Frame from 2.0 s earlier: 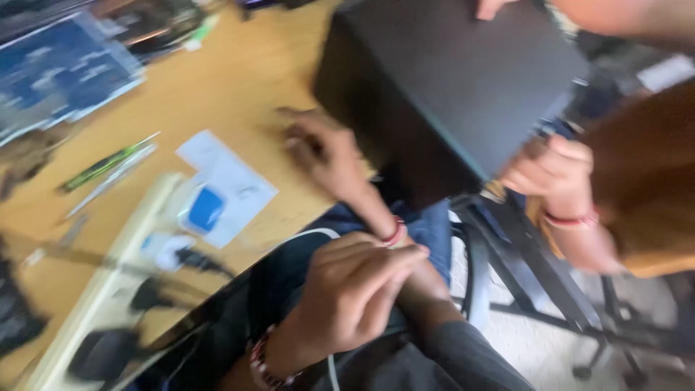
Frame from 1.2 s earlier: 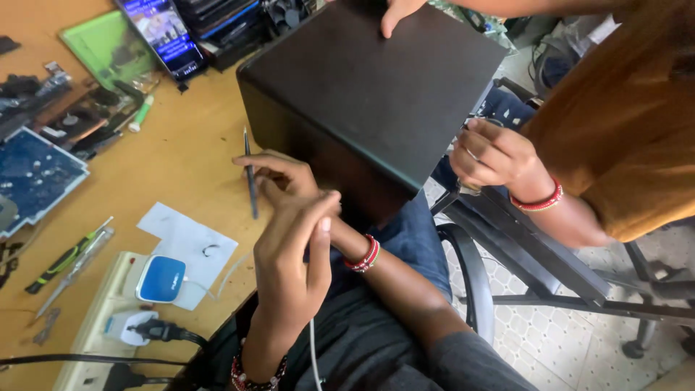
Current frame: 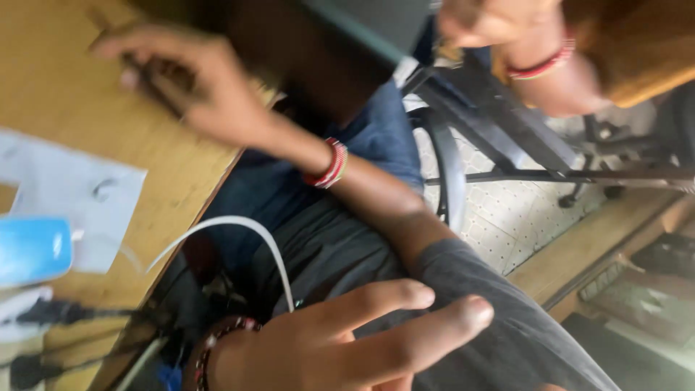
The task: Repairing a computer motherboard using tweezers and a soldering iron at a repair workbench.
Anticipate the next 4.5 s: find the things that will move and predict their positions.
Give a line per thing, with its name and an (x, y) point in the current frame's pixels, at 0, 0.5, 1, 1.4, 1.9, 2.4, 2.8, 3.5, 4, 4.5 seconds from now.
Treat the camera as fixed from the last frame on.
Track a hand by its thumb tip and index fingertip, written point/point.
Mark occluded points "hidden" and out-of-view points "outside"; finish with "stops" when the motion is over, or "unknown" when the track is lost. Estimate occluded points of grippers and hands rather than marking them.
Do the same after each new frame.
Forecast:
black tweezers: (141, 72) (152, 91) (167, 98) (179, 95) (174, 93) (181, 91) (200, 74) (188, 85) stops
left hand: (413, 347)/(407, 363) (442, 272)/(496, 262) (457, 342)/(495, 334) (444, 356)/(442, 333) (270, 290)/(289, 278) (310, 214)/(309, 205) (314, 192)/(291, 152) (321, 193)/(297, 148) stops
right hand: (125, 74)/(101, 48) (143, 104)/(118, 80) (168, 98)/(130, 81) (164, 104)/(143, 83) (156, 98)/(138, 81) (165, 99)/(148, 78) (182, 87)/(194, 101) (176, 99)/(170, 95) (175, 100)/(171, 100) (177, 94)/(172, 101)

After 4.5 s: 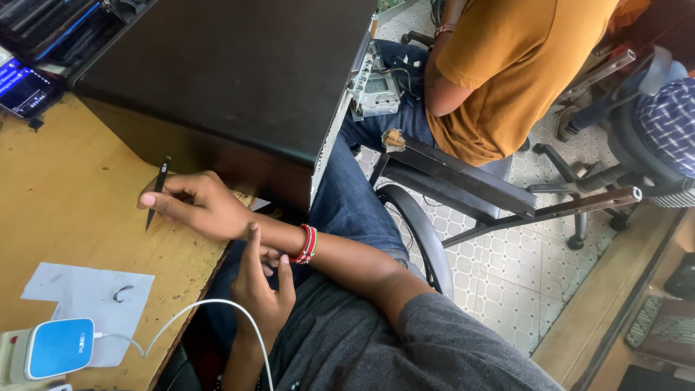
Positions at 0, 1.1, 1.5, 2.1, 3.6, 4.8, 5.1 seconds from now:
right hand: (147, 203)/(147, 210) (156, 185)/(147, 194) (161, 184)/(154, 195) (160, 184)/(153, 195) (150, 190)/(143, 200) (145, 192)/(139, 202) (154, 191)/(148, 200)

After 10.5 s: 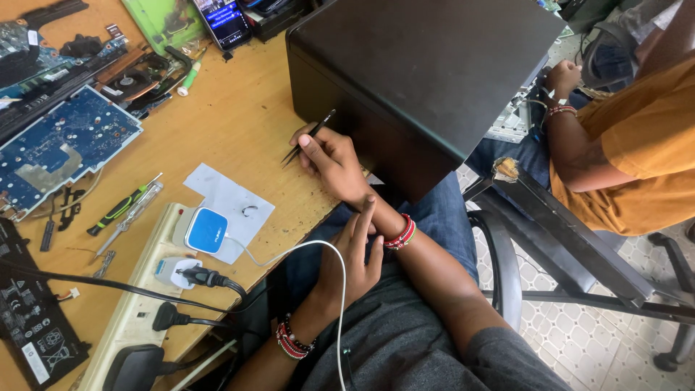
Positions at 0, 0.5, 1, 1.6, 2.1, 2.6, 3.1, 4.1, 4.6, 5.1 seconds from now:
right hand: (302, 137)/(293, 146) (303, 137)/(294, 146) (302, 138)/(294, 147) (295, 146)/(291, 154) (299, 150)/(292, 153) stops

